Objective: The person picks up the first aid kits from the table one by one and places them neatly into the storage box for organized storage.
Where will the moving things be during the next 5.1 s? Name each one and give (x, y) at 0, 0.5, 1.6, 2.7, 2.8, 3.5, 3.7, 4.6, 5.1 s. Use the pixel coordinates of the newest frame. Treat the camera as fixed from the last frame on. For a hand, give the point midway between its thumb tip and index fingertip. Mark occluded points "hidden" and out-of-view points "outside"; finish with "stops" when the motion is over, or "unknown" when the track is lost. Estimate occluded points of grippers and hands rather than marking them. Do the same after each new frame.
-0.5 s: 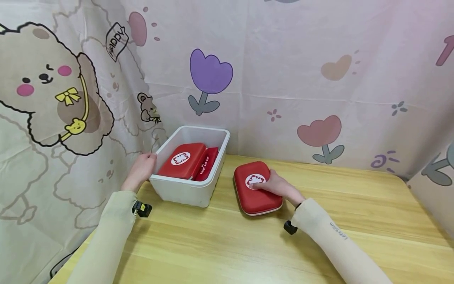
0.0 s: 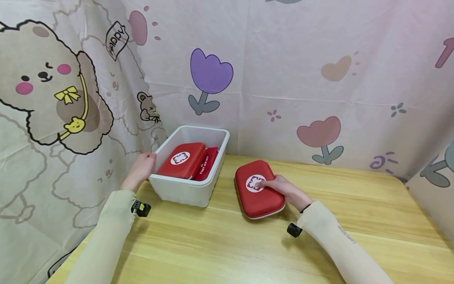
red hard-shell first aid kit: (258, 189) (261, 189) (271, 179) (272, 168) (271, 168) (268, 163) (266, 162) (261, 158) (256, 155)
right hand: (256, 185) (264, 179) (278, 172) (281, 161) (281, 161) (277, 155) (274, 155) (269, 151) (265, 147)

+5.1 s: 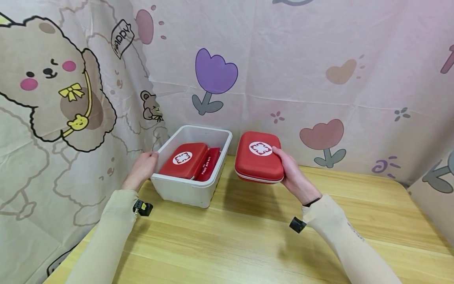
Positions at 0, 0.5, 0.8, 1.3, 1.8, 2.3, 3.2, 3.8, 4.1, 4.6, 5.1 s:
red hard-shell first aid kit: (260, 156) (255, 154) (252, 153) (247, 151) (241, 148) (236, 147) (223, 143) (213, 143) (207, 143) (201, 142) hidden
right hand: (268, 148) (263, 146) (260, 145) (254, 143) (249, 141) (244, 139) (230, 135) (220, 135) (215, 135) (208, 134) unknown

